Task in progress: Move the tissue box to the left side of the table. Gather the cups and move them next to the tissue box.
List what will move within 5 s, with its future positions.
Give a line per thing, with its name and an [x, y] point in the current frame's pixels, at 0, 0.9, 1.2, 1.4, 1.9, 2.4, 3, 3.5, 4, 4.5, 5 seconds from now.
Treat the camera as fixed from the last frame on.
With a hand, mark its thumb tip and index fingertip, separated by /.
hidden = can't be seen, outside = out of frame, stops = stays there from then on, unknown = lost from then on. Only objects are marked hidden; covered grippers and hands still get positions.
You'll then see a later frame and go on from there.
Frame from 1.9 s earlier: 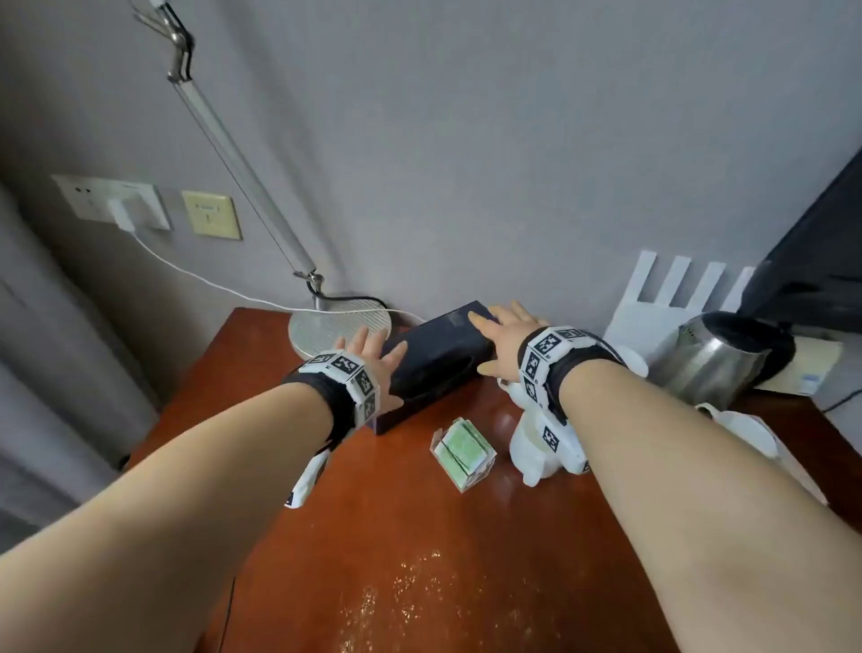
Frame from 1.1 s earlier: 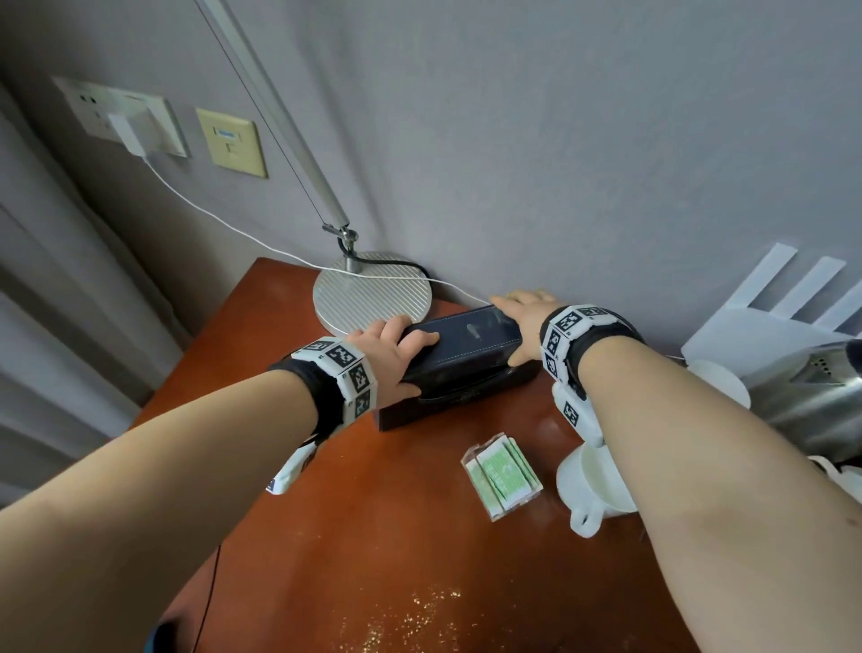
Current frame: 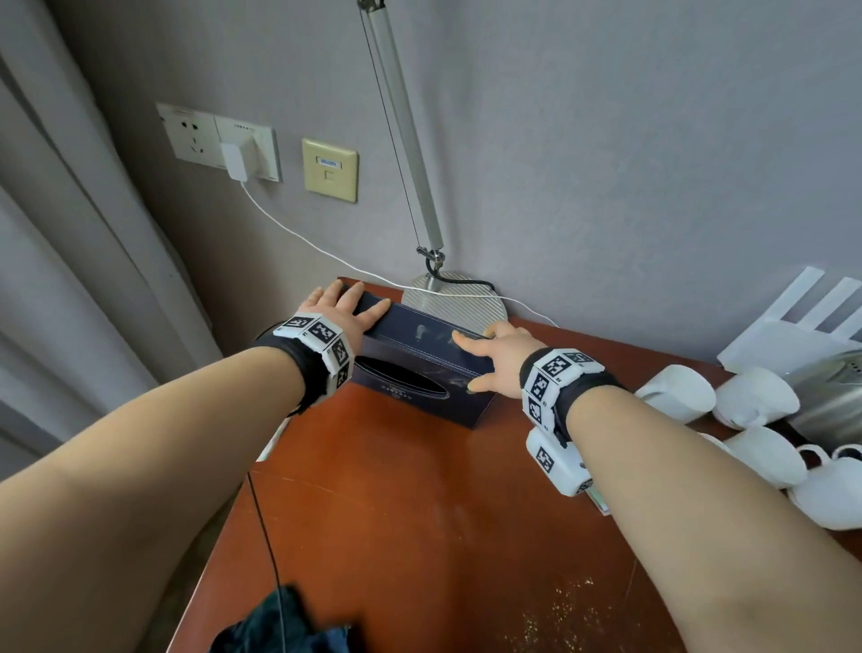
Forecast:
dark blue tissue box: [418, 361] [385, 325] stops
white cup: [700, 480] [700, 480] [700, 480] [700, 480] [700, 480] [700, 480] [700, 480] [718, 505] [733, 506] [745, 508] [738, 491]
white cup: [762, 458] [762, 458] [762, 458] [762, 458] [762, 458] [762, 458] [762, 458] [767, 497] [765, 496] [762, 497] [784, 481]
left hand: [344, 359]/[387, 295] [358, 307]/[380, 272] [369, 338]/[377, 280] [392, 341]/[397, 270] [616, 417]/[633, 330] [748, 502]/[723, 422] [723, 511]/[756, 476] [750, 527]/[733, 463] [744, 529]/[753, 467] [739, 537]/[766, 481] [751, 512]/[729, 433]
right hand: [465, 382]/[450, 331] [423, 342]/[421, 296] [432, 343]/[443, 285] [483, 350]/[499, 284] [734, 449]/[757, 367] [816, 512]/[807, 434] [769, 494]/[767, 443] [779, 517]/[768, 451] [787, 526]/[771, 457] [796, 532]/[771, 459] [822, 522]/[812, 457]

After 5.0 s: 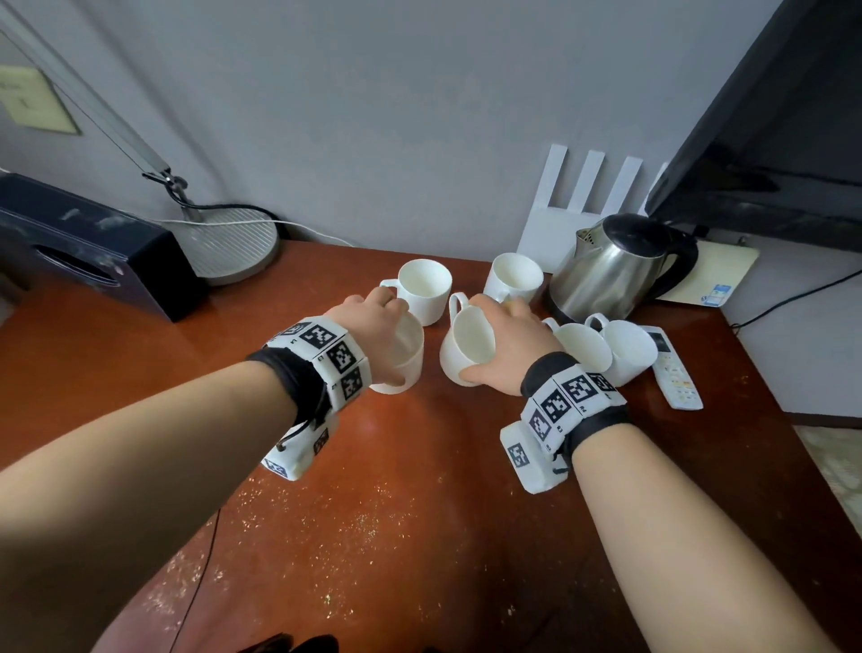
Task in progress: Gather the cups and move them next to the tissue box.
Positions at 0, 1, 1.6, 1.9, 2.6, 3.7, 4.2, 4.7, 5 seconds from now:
white cup: [399, 357] outside [17, 309] [9, 304] outside stops
white cup: [469, 346] [73, 324] [84, 311] [85, 309] [99, 306] stops
white cup: [423, 289] [423, 289] [423, 289] [423, 289] [423, 289] [423, 289] [434, 288] [451, 335] [452, 341]
white cup: [583, 347] [583, 347] [583, 347] [583, 347] [583, 347] [583, 347] [583, 347] [555, 357] [553, 361]
left hand: [404, 374]/[403, 305] outside outside/[11, 258] outside outside/[0, 229] [433, 333]/[435, 272] [441, 311]/[453, 265] [468, 358]/[488, 342] [460, 361]/[477, 314]
right hand: [464, 372]/[468, 314] [4, 349]/[33, 290] [18, 319]/[48, 259] [13, 317]/[61, 258] [40, 315]/[76, 267] [550, 371]/[556, 318] [545, 359]/[545, 306] [540, 359]/[549, 308] [541, 373]/[543, 317]

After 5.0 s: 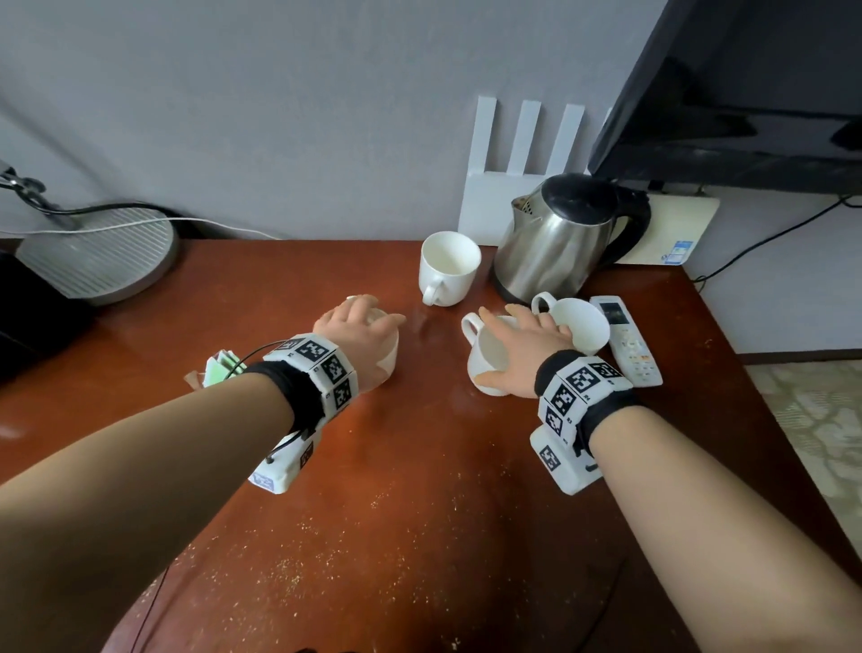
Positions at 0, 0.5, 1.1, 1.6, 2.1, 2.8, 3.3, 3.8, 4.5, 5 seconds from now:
white cup: [377, 345] [372, 362] [160, 371] outside outside outside outside outside stops
white cup: [493, 355] [482, 368] [281, 341] outside outside outside outside hidden hidden hidden
white cup: [578, 327] [578, 327] [578, 327] [578, 327] [578, 327] [578, 327] [578, 327] [578, 327] [578, 327] [548, 331]
left hand: [386, 368]/[404, 310] [379, 390]/[395, 322] [150, 416]/[183, 316] outside outside outside outside outside [387, 368]/[388, 286] [475, 296]/[471, 238]
right hand: [478, 373]/[479, 305] [480, 396]/[480, 335] [263, 389]/[255, 297] outside outside outside outside outside [528, 377]/[547, 311] [537, 335]/[551, 293]

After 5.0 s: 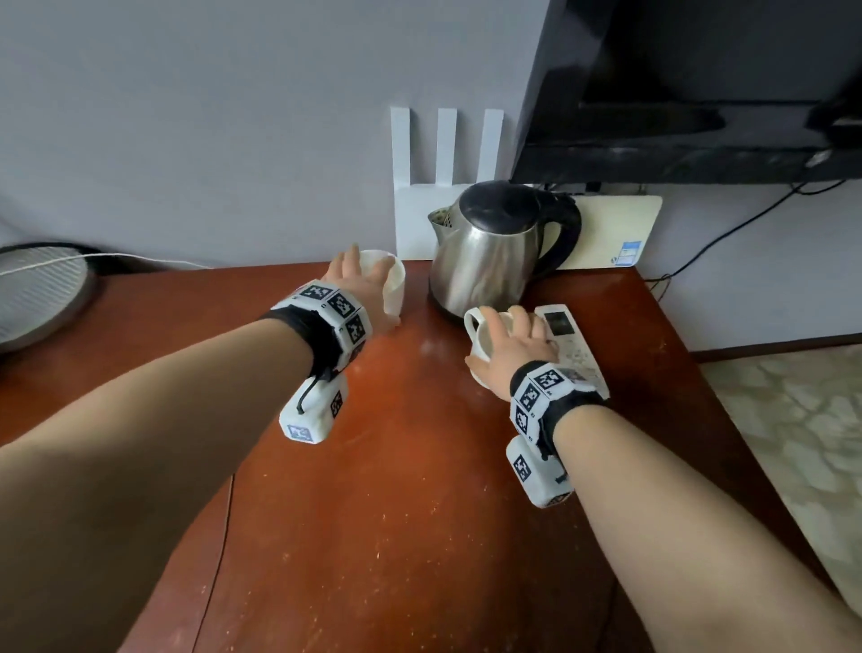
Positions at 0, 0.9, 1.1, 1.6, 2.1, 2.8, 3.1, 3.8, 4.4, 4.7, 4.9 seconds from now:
white cup: [382, 283] [403, 339] [405, 336] [423, 353] [333, 367] outside outside outside outside outside outside
white cup: [492, 346] [490, 344] [491, 353] [491, 355] [411, 345] outside outside outside outside outside outside
left hand: [396, 318]/[390, 256] [429, 348]/[421, 278] [414, 358]/[403, 294] [425, 382]/[436, 319] [328, 411]/[348, 323] outside outside outside outside outside outside
right hand: [467, 355]/[482, 308] [468, 359]/[478, 304] [482, 375]/[485, 302] [491, 387]/[490, 316] [410, 385]/[407, 298] outside outside outside outside outside outside

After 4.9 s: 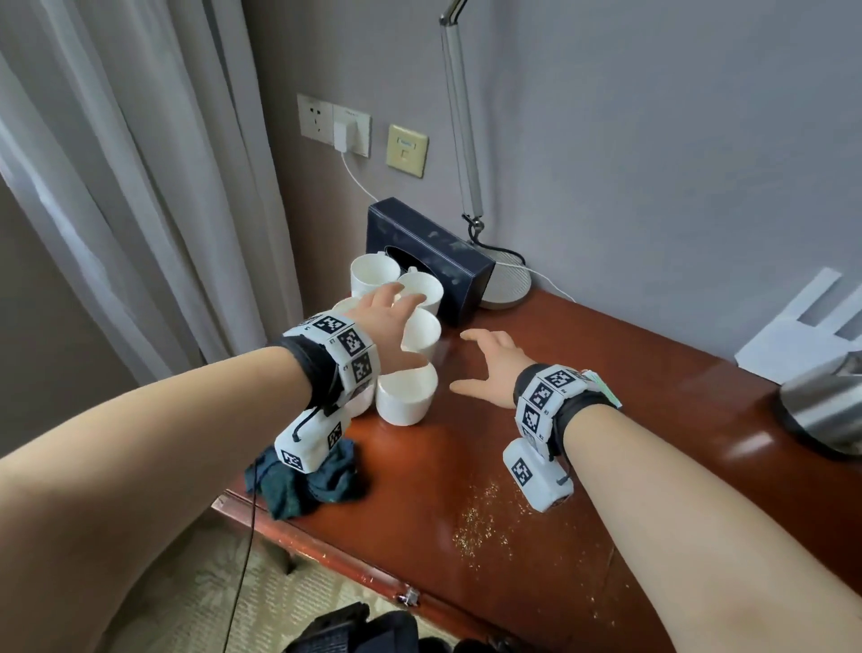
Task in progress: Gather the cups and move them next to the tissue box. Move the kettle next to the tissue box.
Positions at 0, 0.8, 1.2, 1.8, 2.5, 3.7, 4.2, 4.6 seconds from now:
steel electric kettle: [828, 408] [828, 408] [828, 408] [813, 405] [782, 365] [541, 305] [546, 321] [541, 317]
left hand: [427, 357]/[420, 290] [801, 394]/[795, 327] [853, 387]/[845, 338] [857, 385]/[845, 360] [809, 348]/[809, 314] [527, 288]/[526, 253] [533, 293]/[526, 274] [537, 290]/[528, 255]
right hand: [450, 382]/[461, 332] outside outside outside outside [611, 289]/[613, 277] [609, 300]/[611, 287] [607, 304]/[608, 287]

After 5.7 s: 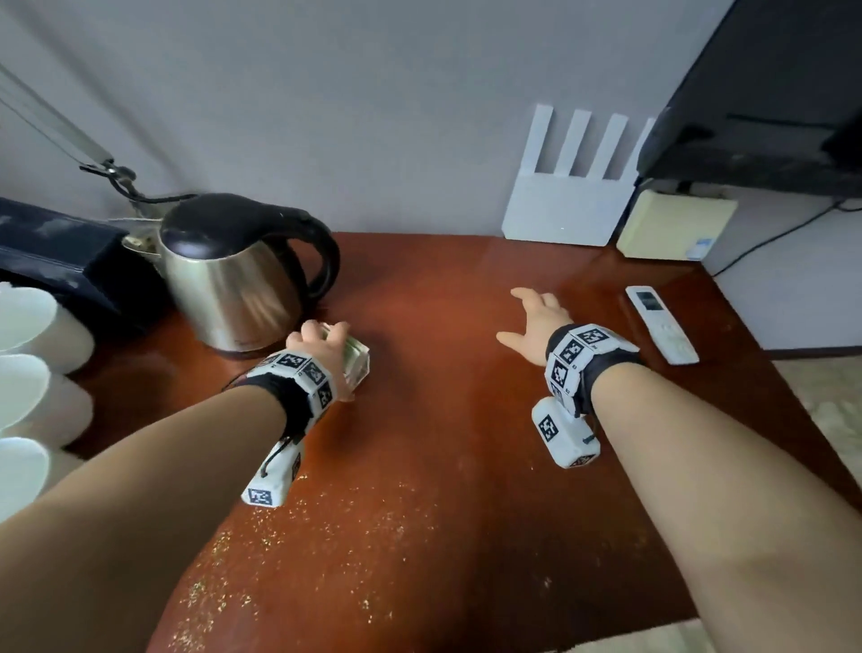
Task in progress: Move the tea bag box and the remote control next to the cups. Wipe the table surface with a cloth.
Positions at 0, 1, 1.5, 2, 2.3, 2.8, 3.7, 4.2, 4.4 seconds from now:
clear box of green tea bags: [347, 358] [551, 330] [457, 338] [184, 424] [149, 455] [146, 457] [140, 462] stops
white remote control: [661, 324] [642, 321] [546, 322] [305, 371] [221, 384] [217, 381] [205, 394] stops
dark teal cloth: outside outside outside outside outside outside outside outside [63, 652]
left hand: [358, 396]/[346, 324] [557, 352]/[554, 295] [462, 364]/[463, 292] [164, 462]/[199, 372] [134, 485]/[168, 406] [153, 477]/[183, 409] outside/[71, 568] outside outside/[26, 604]
right hand: [501, 332]/[515, 290] [647, 352]/[661, 313] [560, 359]/[558, 298] [350, 400]/[323, 351] [271, 399]/[243, 367] [269, 399]/[267, 361] [222, 525]/[228, 512] [172, 585]/[177, 575] [144, 614]/[136, 563]

